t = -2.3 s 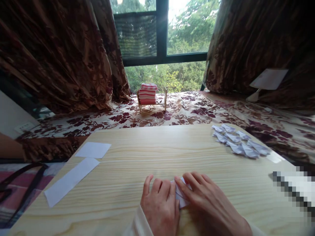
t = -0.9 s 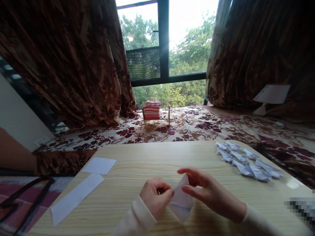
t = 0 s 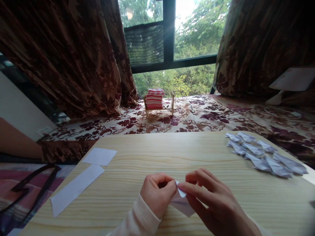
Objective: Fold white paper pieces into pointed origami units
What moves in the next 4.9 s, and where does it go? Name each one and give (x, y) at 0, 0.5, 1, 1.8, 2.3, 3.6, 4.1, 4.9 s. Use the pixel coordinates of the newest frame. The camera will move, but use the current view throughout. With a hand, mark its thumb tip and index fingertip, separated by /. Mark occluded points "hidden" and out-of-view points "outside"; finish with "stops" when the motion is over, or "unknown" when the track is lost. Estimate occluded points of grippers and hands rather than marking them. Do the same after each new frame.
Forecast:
creased white origami paper: (182, 199) (180, 194) (185, 195) (189, 197) (184, 204) (179, 190) stops
left hand: (177, 183)/(180, 191) (180, 176)/(182, 187) (182, 186)/(193, 188) (181, 193)/(193, 197) (181, 185)/(186, 195) (181, 181)/(187, 177) (184, 192)/(191, 179) (183, 187)/(179, 172)
right hand: (190, 190)/(178, 188) (187, 193)/(177, 184) (191, 193)/(179, 182) (193, 185)/(183, 179) (189, 186)/(180, 183) (186, 194)/(174, 186) (191, 188)/(175, 180) (191, 188)/(184, 194)

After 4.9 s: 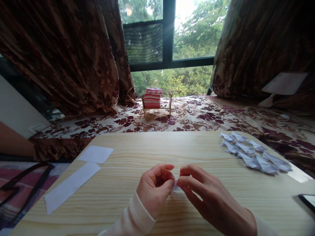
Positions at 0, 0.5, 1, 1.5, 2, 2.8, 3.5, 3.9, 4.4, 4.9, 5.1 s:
creased white origami paper: (176, 187) (178, 187) (182, 194) (184, 196) (181, 185) (189, 187) (185, 181) (181, 176) (187, 180) stops
left hand: (178, 183)/(175, 169) (173, 178)/(182, 181) (177, 181)/(185, 186) (181, 184)/(186, 186) (177, 180)/(180, 185) (181, 179)/(182, 187) (180, 174)/(178, 181) (178, 172)/(176, 182) (184, 183)/(179, 201) (185, 182)/(180, 200) (188, 185)/(185, 201)
right hand: (185, 185)/(179, 190) (188, 181)/(187, 186) (186, 181)/(189, 187) (187, 182)/(188, 188) (180, 179)/(184, 188) (187, 171)/(190, 181) (187, 170)/(191, 185) (186, 175)/(190, 186) (192, 166)/(200, 183) (192, 164)/(196, 178) (196, 159)/(200, 179)

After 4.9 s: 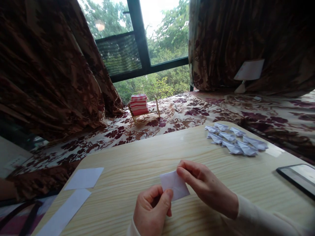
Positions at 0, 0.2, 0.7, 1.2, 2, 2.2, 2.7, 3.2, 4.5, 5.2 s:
creased white origami paper: (174, 186) (175, 184) (175, 181) (166, 183) (164, 182) (166, 184) (172, 194) (180, 198) (165, 183) (162, 199)
left hand: (173, 189)/(172, 209) (176, 191)/(176, 208) (175, 191)/(178, 212) (168, 185)/(169, 188) (165, 183)/(169, 190) (169, 185)/(172, 195) (181, 199)/(183, 221) (171, 189)/(171, 207) (164, 183)/(169, 189) (160, 205)/(165, 209)
right hand: (176, 169)/(184, 182) (179, 163)/(187, 181) (176, 169)/(183, 183) (175, 184)/(173, 176) (178, 183)/(177, 185) (175, 180)/(178, 185) (170, 186)/(178, 201) (170, 187)/(182, 200) (175, 177)/(174, 178) (173, 198)/(167, 190)

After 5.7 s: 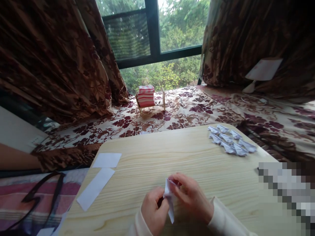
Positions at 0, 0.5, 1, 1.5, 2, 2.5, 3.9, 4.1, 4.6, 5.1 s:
creased white origami paper: (169, 197) (171, 188) (175, 192) (176, 195) (173, 202) (174, 202) (173, 204) (173, 203) (175, 210) (175, 210)
left hand: (168, 197)/(172, 207) (163, 186)/(170, 176) (167, 186)/(172, 183) (168, 188)/(171, 189) (161, 190)/(165, 195) (162, 186)/(165, 191) (163, 185)/(164, 191) (163, 185)/(165, 191) (165, 189)/(166, 193) (168, 194)/(169, 199)
right hand: (172, 185)/(171, 187) (175, 174)/(173, 186) (179, 179)/(178, 187) (184, 200)/(176, 193) (187, 214)/(182, 220) (179, 192)/(182, 194) (177, 186)/(178, 188) (178, 184)/(174, 178) (177, 191)/(181, 198) (179, 193)/(180, 198)

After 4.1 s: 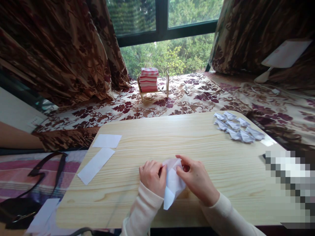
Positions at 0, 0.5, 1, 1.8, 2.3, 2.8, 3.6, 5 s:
creased white origami paper: (173, 182) (174, 188) (175, 188) (176, 192) (178, 194) (178, 197) (179, 197) (191, 188)
left hand: (163, 166)/(164, 171) (165, 170)/(165, 173) (168, 174)/(169, 178) (167, 177)/(170, 179) (168, 179)/(172, 179) (167, 183)/(173, 181) (171, 183)/(176, 182) (182, 177)/(188, 170)
right hand: (179, 165)/(174, 159) (177, 172)/(181, 178) (179, 173)/(180, 177) (180, 177)/(177, 179) (180, 179)/(177, 179) (180, 181)/(177, 179) (185, 190)/(181, 182) (195, 174)/(195, 183)

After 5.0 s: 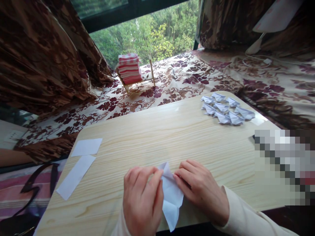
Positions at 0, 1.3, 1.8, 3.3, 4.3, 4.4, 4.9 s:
creased white origami paper: (170, 193) (169, 198) (170, 196) (167, 204) (167, 206) (167, 207) (166, 211)
left hand: (160, 182)/(166, 173) (167, 215)/(171, 196) (170, 213)/(171, 196) (154, 199)/(159, 189) (156, 199)/(161, 188) (157, 200)/(161, 188) (156, 217)/(158, 198)
right hand: (176, 174)/(177, 183) (181, 193)/(174, 190) (181, 193)/(170, 189) (174, 191)/(176, 192) (172, 196)/(174, 197) (172, 199)/(173, 198) (174, 206)/(167, 201)

